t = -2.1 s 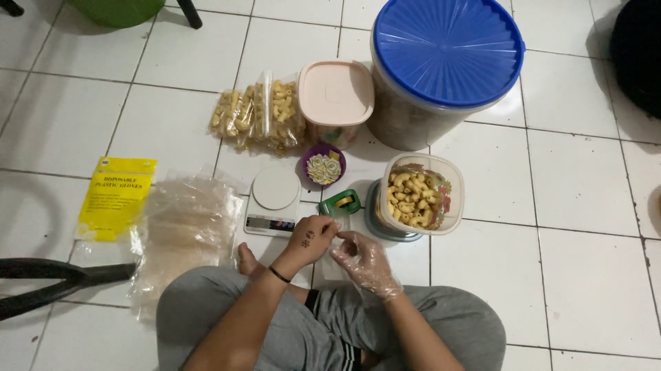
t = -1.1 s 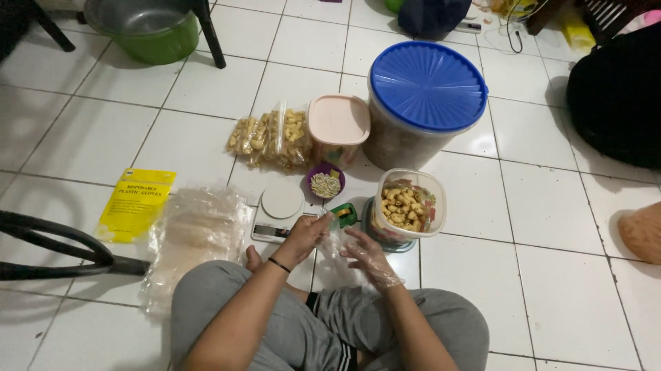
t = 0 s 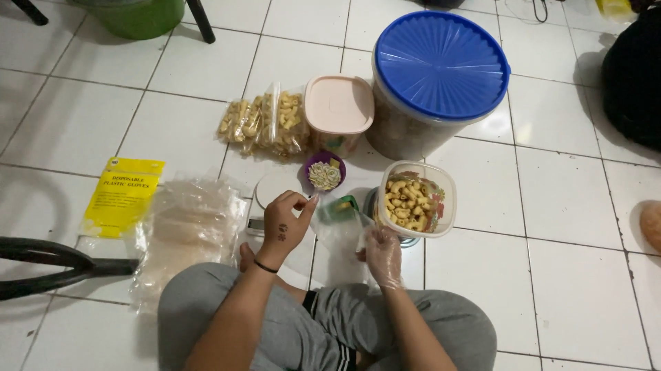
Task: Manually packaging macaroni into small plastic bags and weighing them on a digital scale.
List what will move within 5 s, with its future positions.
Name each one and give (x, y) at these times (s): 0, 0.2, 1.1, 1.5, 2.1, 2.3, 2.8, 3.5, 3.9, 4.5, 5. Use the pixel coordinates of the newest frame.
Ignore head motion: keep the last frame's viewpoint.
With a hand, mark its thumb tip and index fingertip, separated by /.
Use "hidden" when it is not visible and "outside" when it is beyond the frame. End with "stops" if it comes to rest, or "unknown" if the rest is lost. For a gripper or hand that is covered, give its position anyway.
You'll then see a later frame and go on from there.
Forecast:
small clear plastic bag: (341, 232) (344, 235) (355, 258) (347, 257) (350, 222) (348, 231) (351, 238) (342, 253) (341, 256) (339, 257) (343, 252)
left hand: (316, 200)/(308, 210) (328, 211)/(318, 213) (357, 251)/(346, 256) (343, 226)/(344, 239) (329, 210)/(345, 212) (321, 209)/(325, 219) (343, 226)/(331, 223) (339, 231)/(339, 241) (345, 228)/(341, 242) (348, 225)/(343, 241) (350, 226)/(344, 245)
right hand: (368, 235)/(366, 236) (366, 237)/(367, 236) (353, 235)/(356, 251) (361, 229)/(360, 235) (360, 238)/(340, 241) (362, 241)/(360, 239) (364, 242)/(364, 242) (341, 258)/(343, 237) (340, 250)/(345, 235) stops

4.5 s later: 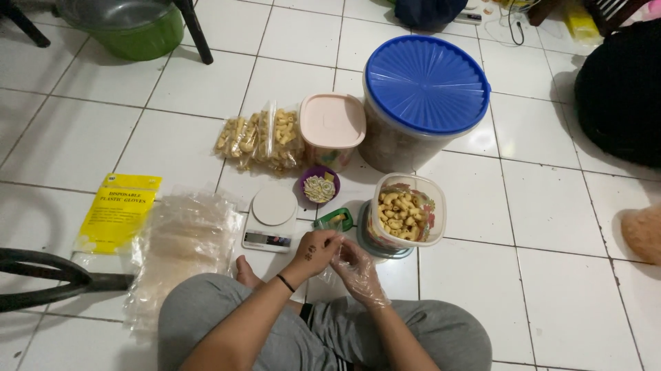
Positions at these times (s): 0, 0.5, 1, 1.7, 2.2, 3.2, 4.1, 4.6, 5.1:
small clear plastic bag: (330, 266) (334, 260) (336, 249) (339, 252) (335, 242) (336, 248) (328, 251) stops
left hand: (339, 234)/(334, 250) (341, 235)/(335, 253) (342, 246)/(330, 261) (336, 255)/(322, 264) (333, 250)/(323, 264) (349, 280)/(330, 292) (336, 234)/(338, 232) (321, 234)/(329, 237) (324, 233)/(329, 243)
right hand: (326, 259)/(332, 242) (329, 256)/(332, 245) (349, 251)/(343, 240) (340, 268)/(337, 256) (341, 260)/(336, 249) (344, 241)/(336, 250) (335, 255)/(333, 243) (339, 256)/(328, 245) (341, 259)/(323, 248)

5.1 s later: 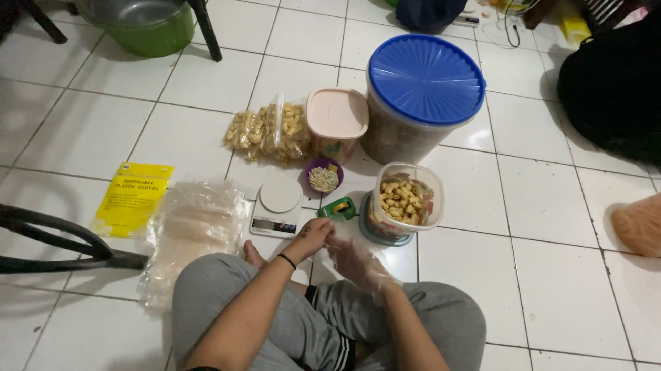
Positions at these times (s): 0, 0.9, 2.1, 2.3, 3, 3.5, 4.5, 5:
small clear plastic bag: (339, 241) (340, 228) (340, 211) (340, 211) (339, 211) (339, 209) (333, 210) (329, 211)
handful of yellow macaroni: hidden hidden hidden hidden hidden (421, 179) (338, 198) (323, 221)
left hand: (331, 221)/(335, 231) (314, 210)/(321, 221) (313, 204)/(317, 208) (312, 208)/(316, 206) (312, 206)/(316, 206) (310, 205)/(314, 213) (321, 190)/(327, 208) (323, 183)/(316, 210)
right hand: (348, 244)/(331, 235) (379, 236)/(374, 235) (387, 208)/(400, 181) (392, 206)/(392, 179) (393, 209)/(400, 194) (403, 185)/(409, 174) (334, 208)/(337, 187) (328, 162)/(329, 168)

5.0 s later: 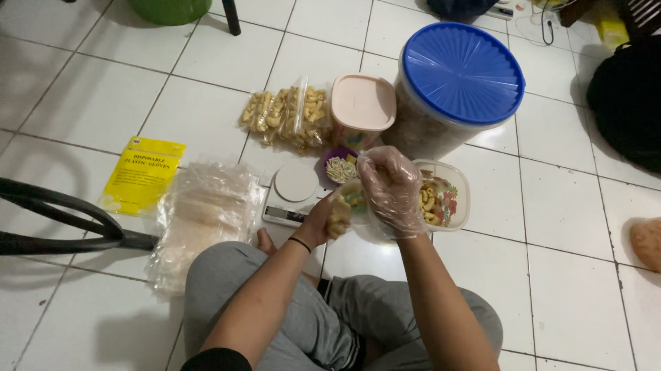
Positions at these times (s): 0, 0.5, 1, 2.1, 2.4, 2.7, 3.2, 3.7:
left hand: (341, 175)/(332, 204) (337, 180)/(337, 202) (335, 178)/(343, 196) (330, 190)/(339, 206) (330, 189)/(338, 207) stops
right hand: (357, 160)/(358, 166) (437, 150)/(412, 153) (405, 189)/(429, 153) (390, 216)/(400, 196) (398, 214)/(401, 199) (400, 215)/(403, 208) (404, 195)/(411, 188) (359, 203)/(367, 180)

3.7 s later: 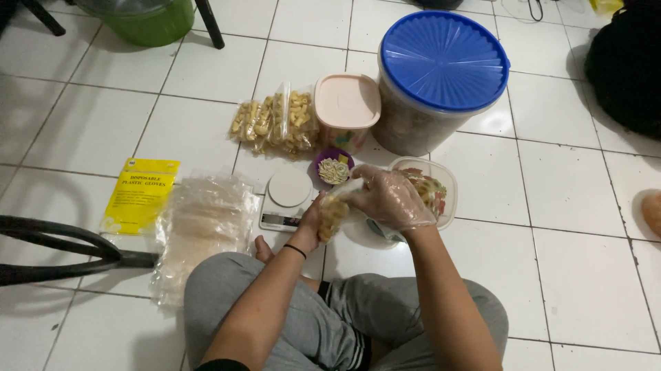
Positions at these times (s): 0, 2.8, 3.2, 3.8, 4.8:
small clear plastic bag: (336, 209) hidden hidden (355, 236) (351, 214)

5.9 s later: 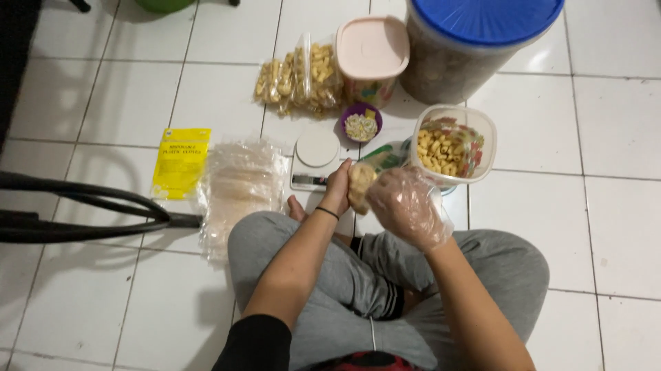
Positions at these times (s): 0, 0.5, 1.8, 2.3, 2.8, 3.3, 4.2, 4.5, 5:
small clear plastic bag: (370, 179) (373, 178) (358, 166) (361, 167) (370, 168) (373, 173) (372, 171) (375, 172) (379, 180)
handful of yellow macaroni: hidden hidden hidden hidden hidden hidden (454, 126) (431, 134) hidden
left hand: (349, 159)/(356, 168) (357, 157)/(364, 164) (346, 137)/(360, 146) (348, 140)/(358, 148) (348, 142)/(366, 153) (347, 151)/(366, 160) (344, 146)/(359, 157) (351, 150)/(363, 156) (374, 144)/(379, 159)
right hand: (368, 196)/(377, 196) (371, 180)/(381, 185) (433, 147)/(435, 136) (421, 165)/(431, 134) (422, 172)/(433, 164) (427, 170)/(436, 165) (439, 136)/(438, 132) (415, 150)/(409, 135) (384, 174)/(388, 150)

